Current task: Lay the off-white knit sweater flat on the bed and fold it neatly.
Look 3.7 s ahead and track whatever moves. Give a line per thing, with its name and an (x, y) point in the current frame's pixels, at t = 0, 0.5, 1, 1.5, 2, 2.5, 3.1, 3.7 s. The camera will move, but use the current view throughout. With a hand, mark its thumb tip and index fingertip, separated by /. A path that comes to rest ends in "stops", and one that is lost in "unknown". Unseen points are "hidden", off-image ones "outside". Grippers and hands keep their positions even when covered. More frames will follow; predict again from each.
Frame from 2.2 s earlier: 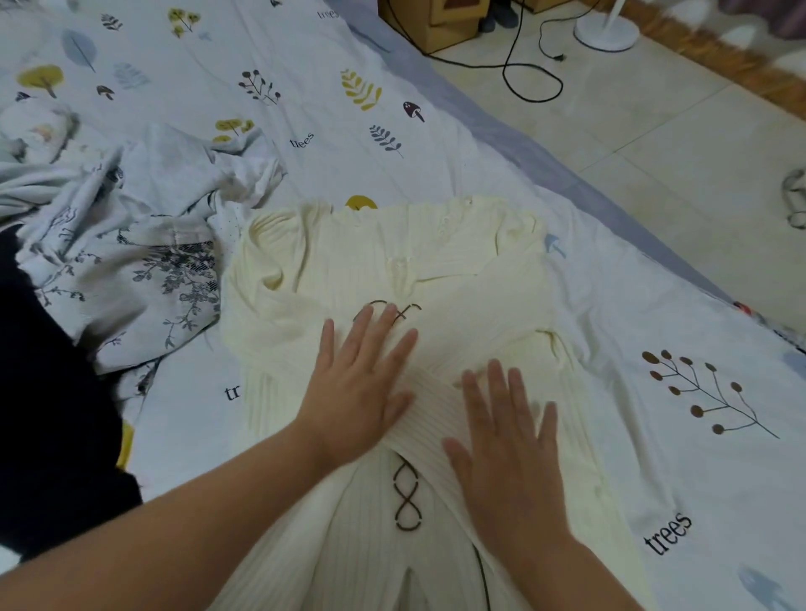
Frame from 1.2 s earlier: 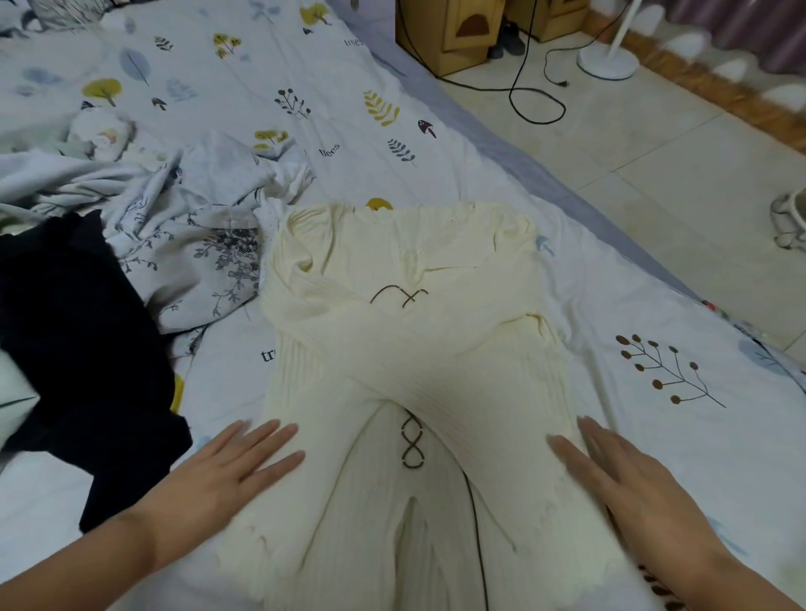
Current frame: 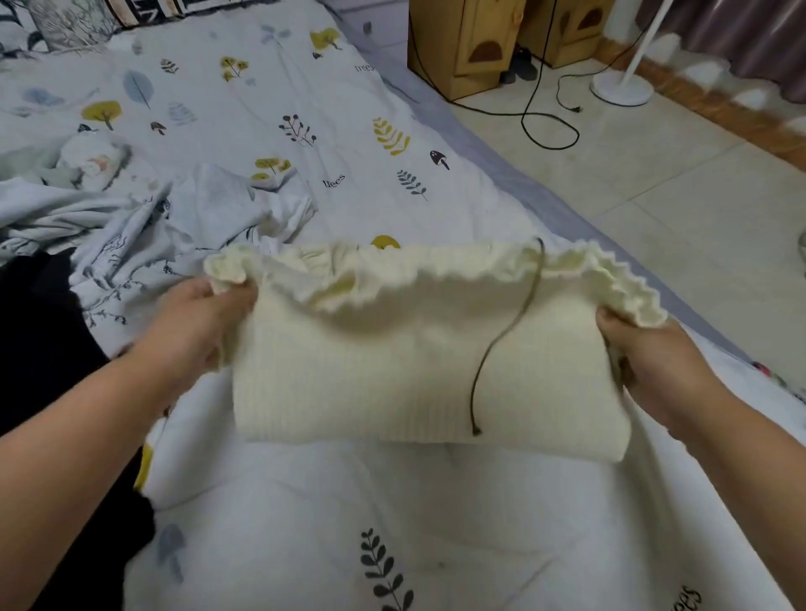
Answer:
off-white knit sweater: (428, 353) (429, 341) (421, 353) (438, 424) (427, 484) (430, 482) (429, 479) (432, 488)
left hand: (254, 293)/(256, 306) (268, 261)/(258, 273) (285, 357)/(234, 368) (277, 435)/(265, 449) (263, 433)/(250, 447) (388, 436)/(371, 402) (386, 417)/(368, 386) (456, 433)/(451, 397)
right hand: (587, 310)/(577, 306) (590, 281)/(592, 292) (526, 345)/(541, 359) (589, 418)/(593, 397) (583, 427)/(596, 439) (469, 449)/(466, 467) (475, 490)/(484, 489) (513, 452)/(516, 416)

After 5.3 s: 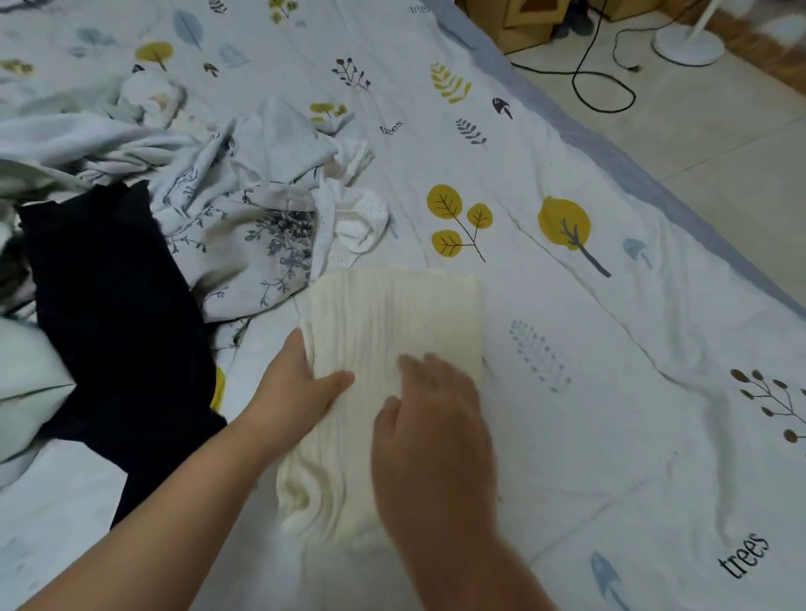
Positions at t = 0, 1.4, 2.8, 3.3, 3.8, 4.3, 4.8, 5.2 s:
off-white knit sweater: (384, 397) (390, 412) (424, 485) (272, 581) hidden hidden hidden hidden
left hand: (350, 370)/(336, 332) (355, 351)/(299, 324) (365, 454)/(345, 390) (57, 571)/(53, 393) unknown
right hand: (397, 395)/(401, 352) (440, 417)/(483, 397) (474, 498)/(544, 467) (469, 494)/(548, 371) unknown

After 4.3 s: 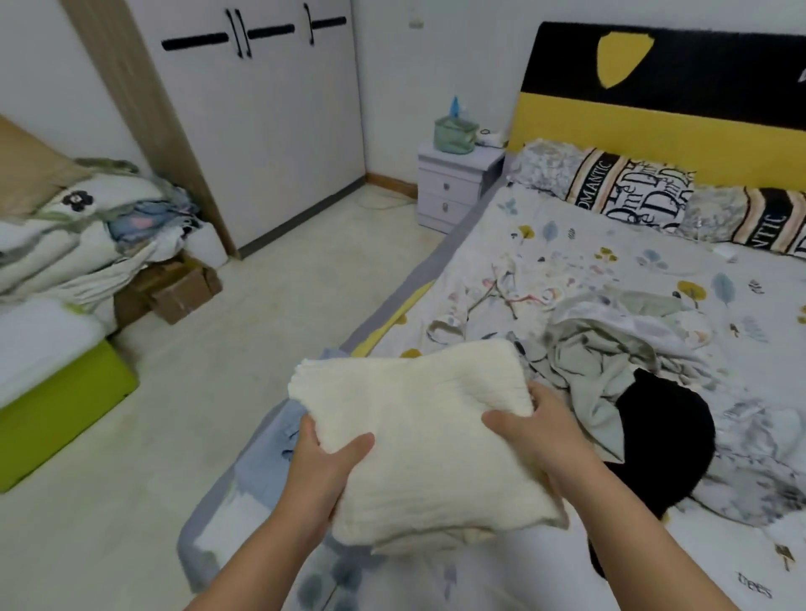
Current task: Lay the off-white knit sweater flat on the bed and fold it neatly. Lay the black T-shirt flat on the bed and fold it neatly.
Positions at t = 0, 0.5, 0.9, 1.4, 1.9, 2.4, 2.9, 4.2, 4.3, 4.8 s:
off-white knit sweater: (426, 443) (312, 410) (310, 443) (306, 426) stops
left hand: (370, 431)/(339, 397) (298, 440)/(246, 446) (308, 472)/(260, 492) (326, 442)/(308, 442) (326, 445)/(315, 458) (318, 421)/(321, 423) (411, 407)/(411, 415) (648, 423)/(650, 409) (649, 416)/(654, 396) (669, 403)/(663, 404)
right hand: (483, 413)/(501, 386) (350, 370)/(358, 346) (339, 394)/(345, 380) (314, 397)/(321, 369) (312, 401)/(322, 370) (370, 424)/(367, 421) (463, 470)/(466, 469) (691, 436)/(694, 417) (684, 428)/(701, 398) (708, 435)/(718, 439)

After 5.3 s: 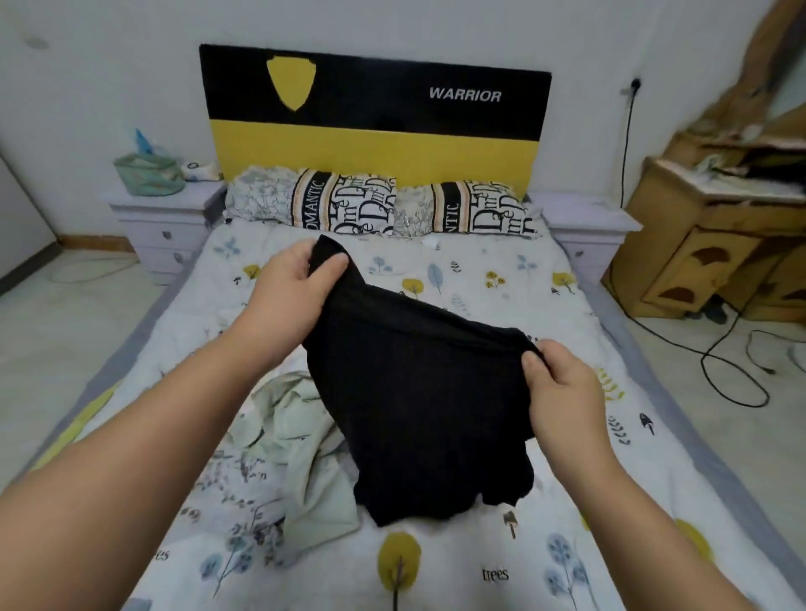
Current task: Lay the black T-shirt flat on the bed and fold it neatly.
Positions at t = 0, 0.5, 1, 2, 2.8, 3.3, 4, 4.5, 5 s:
black T-shirt: (428, 403) (610, 364) hidden outside hidden hidden outside (609, 608) (616, 609)
left hand: (344, 251)/(351, 263) outside outside (80, 578)/(114, 463) unknown

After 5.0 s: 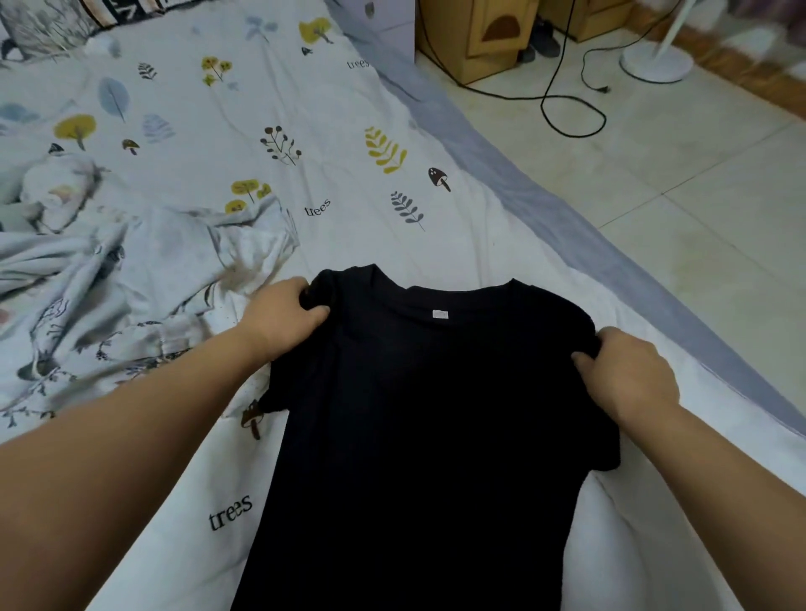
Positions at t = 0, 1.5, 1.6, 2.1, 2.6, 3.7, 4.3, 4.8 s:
black T-shirt: (428, 447) (423, 441) (423, 442) (406, 442) (399, 438) (418, 430) (440, 445) (417, 454)
left hand: (324, 305)/(309, 311) (352, 378)/(329, 401) (359, 402)/(337, 411) (300, 385)/(296, 378) (359, 296)/(373, 268) (395, 345)/(384, 295) (509, 339)/(501, 347) (459, 330)/(451, 340)
right hand: (579, 351)/(596, 357) (392, 309)/(396, 279) (380, 319)/(390, 284) (366, 312)/(382, 295) (418, 351)/(426, 329) (453, 357)/(469, 312) (557, 377)/(585, 391) (451, 418)/(438, 380)

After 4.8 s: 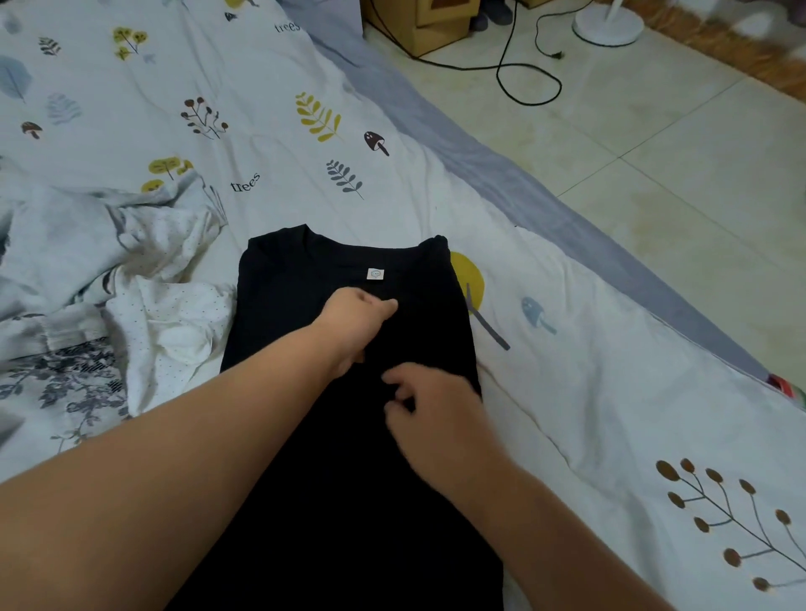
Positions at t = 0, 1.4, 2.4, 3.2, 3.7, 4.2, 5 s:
black T-shirt: (359, 435) (363, 432) (342, 535) outside outside outside (328, 497)
left hand: (399, 300)/(391, 311) (383, 371)/(377, 324) outside outside outside outside outside
right hand: (388, 392)/(376, 354) (400, 342)/(416, 294) outside/(485, 585) outside outside outside outside

